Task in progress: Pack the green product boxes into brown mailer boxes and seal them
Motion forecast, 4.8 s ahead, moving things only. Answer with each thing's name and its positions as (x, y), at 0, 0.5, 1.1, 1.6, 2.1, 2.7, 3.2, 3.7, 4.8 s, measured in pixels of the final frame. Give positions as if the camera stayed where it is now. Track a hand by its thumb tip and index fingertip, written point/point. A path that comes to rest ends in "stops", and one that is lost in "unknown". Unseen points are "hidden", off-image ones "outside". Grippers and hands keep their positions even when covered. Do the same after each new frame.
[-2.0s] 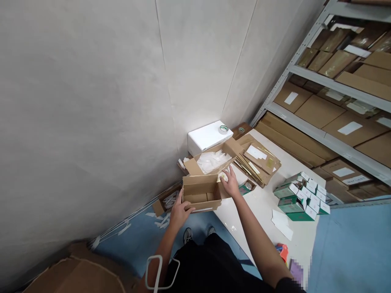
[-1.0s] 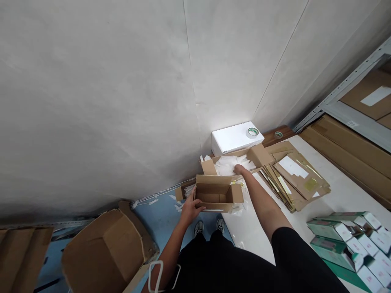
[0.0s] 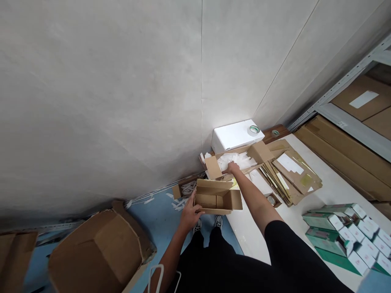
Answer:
small brown mailer box: (215, 197) (218, 197) (235, 201) (278, 238) (295, 249) (279, 237) stops
green product box: (273, 201) (273, 201) (273, 201) (273, 201) (273, 201) (270, 198) (264, 189) (263, 185) (286, 241)
white foam padding piece: hidden (233, 163) (240, 197) (272, 236) (291, 243) (274, 226) (274, 226) (274, 226) hidden
left hand: (202, 212)/(203, 211) (205, 210)/(206, 209) (223, 212)/(222, 211) (261, 241)/(260, 239) (273, 242)/(276, 239) (265, 202)/(268, 197) (265, 191)/(262, 180) (260, 180)/(260, 170) (277, 218)/(276, 204)
right hand: (223, 174)/(229, 166) (232, 162)/(232, 164) (239, 207)/(241, 198) (295, 264)/(297, 251) (312, 274)/(317, 263) (284, 212)/(280, 207) (268, 194)/(266, 189) (266, 192)/(265, 191) (304, 268)/(306, 267)

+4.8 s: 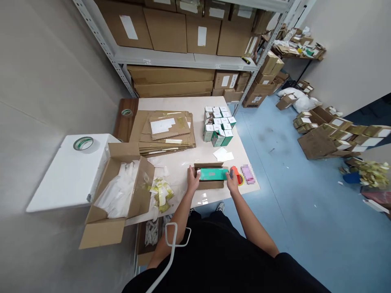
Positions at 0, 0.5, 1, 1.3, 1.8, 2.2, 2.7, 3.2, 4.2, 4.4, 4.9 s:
small brown mailer box: (210, 177) (210, 177) (212, 176) (219, 178) (222, 177) (205, 188) (163, 220) (146, 231) (159, 216) (170, 207) (197, 185)
green product box: (213, 174) (211, 174) (211, 178) (216, 178) (219, 178) (205, 189) (168, 219) (152, 230) (165, 215) (173, 205) (197, 185)
white foam padding strip: hidden hidden hidden hidden hidden hidden hidden (126, 185) (107, 193) (127, 181) (217, 164)
left hand: (198, 171)/(189, 164) (204, 184)/(203, 177) (209, 187)/(210, 188) (214, 189)/(215, 189) (216, 190)/(217, 189) (203, 203)/(203, 201) (169, 234)/(171, 231) (151, 251)/(154, 247) (163, 233)/(167, 229) (173, 220)/(175, 218) (196, 196)/(197, 196)
right hand: (227, 173)/(228, 168) (220, 178)/(222, 169) (221, 183)/(214, 170) (227, 183)/(223, 170) (228, 178)/(225, 167) (219, 182)/(214, 172) (161, 198)/(152, 190) (126, 197)/(120, 198) (121, 193)/(108, 193) (147, 181)/(135, 181) (231, 166)/(223, 165)

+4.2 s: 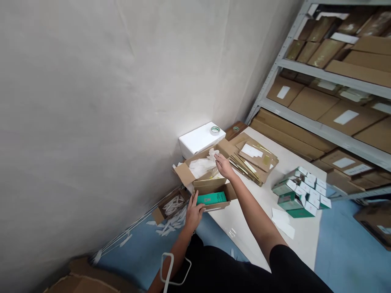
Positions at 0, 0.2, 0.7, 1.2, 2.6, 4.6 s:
small brown mailer box: (211, 195) (221, 197) (247, 208) (261, 211) (255, 213) (260, 220)
green product box: (211, 199) (221, 200) (246, 209) (253, 209) (251, 214) hidden
white foam padding strip: (212, 155) (231, 158) (299, 209) (269, 210) (257, 214) hidden
left hand: (203, 207)/(205, 208) (214, 208)/(215, 209) (238, 215)/(238, 216) (249, 214)/(250, 215) (233, 213)/(246, 206) (247, 227)/(252, 210)
right hand: (216, 161)/(211, 155) (238, 168)/(231, 162) (314, 226)/(305, 216) (274, 216)/(275, 206) unknown

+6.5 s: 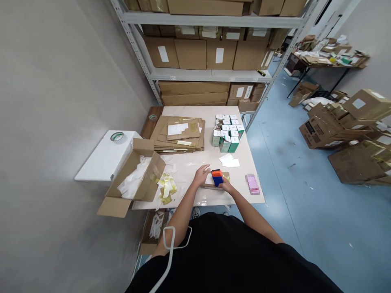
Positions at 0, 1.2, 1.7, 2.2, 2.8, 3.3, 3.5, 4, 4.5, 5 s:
orange and blue tape dispenser: (218, 177) (216, 179) (222, 179) (219, 177) (219, 177) (219, 177) (219, 177) (232, 179) (238, 178) (244, 180)
left hand: (209, 169)/(210, 166) (213, 172)/(212, 172) (200, 168)/(202, 169) (195, 175)/(197, 175) (201, 176)/(202, 177) (201, 175)/(203, 176) (203, 176)/(204, 175) (203, 174)/(202, 175) (206, 172)/(202, 175) (206, 172)/(202, 175)
right hand: (219, 185)/(215, 180) (214, 180)/(216, 178) (220, 180)/(224, 180) (217, 181)/(225, 181) (217, 181)/(224, 180) (218, 179)/(223, 179) (217, 177)/(223, 179) (229, 179)/(236, 180) (235, 179)/(241, 180) (243, 181)/(250, 183)

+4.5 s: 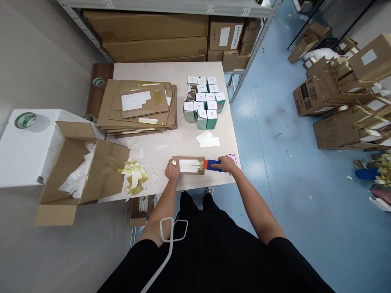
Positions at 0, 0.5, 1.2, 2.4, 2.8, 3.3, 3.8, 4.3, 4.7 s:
small brown mailer box: (189, 165) (188, 166) (180, 166) (170, 169) (175, 168) (175, 168) (161, 168) (154, 171) (173, 173)
orange and blue tape dispenser: (213, 165) (220, 166) (205, 168) (174, 166) (196, 166) (202, 167) (181, 167) (158, 167) (173, 170)
left hand: (177, 158)/(174, 161) (177, 158)/(174, 161) (166, 158)/(169, 162) (165, 157)/(165, 153) (169, 156)/(169, 153) (168, 157)/(167, 153) (150, 157)/(153, 156) (146, 158)/(147, 154) (163, 161)/(164, 158)
right hand: (209, 166)/(217, 166) (220, 166)/(227, 168) (204, 167)/(212, 170) (168, 166)/(180, 163) (191, 165)/(201, 167) (200, 167)/(210, 169) (180, 166)/(189, 169) (154, 169)/(166, 169) (167, 171)/(179, 169)

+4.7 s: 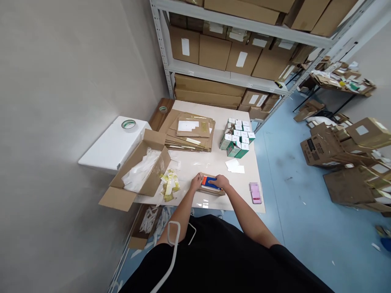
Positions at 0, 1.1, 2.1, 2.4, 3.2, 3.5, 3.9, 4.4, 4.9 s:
small brown mailer box: (211, 185) (217, 187) (202, 180) (199, 180) (216, 184) stops
orange and blue tape dispenser: (211, 182) (240, 191) (213, 179) (204, 175) (221, 179) (229, 181) (242, 187) (246, 188) (241, 195)
left hand: (203, 173)/(200, 172) (208, 177)/(205, 175) (196, 167)/(196, 167) (196, 166)/(195, 165) (209, 172)/(208, 171) stops
right hand: (208, 182)/(215, 183) (237, 191)/(245, 194) (211, 178)/(218, 181) (203, 174)/(210, 173) (218, 179)/(225, 177) (228, 181)/(234, 181) (238, 185)/(246, 188) (244, 188)/(251, 191) (238, 193)/(242, 193)

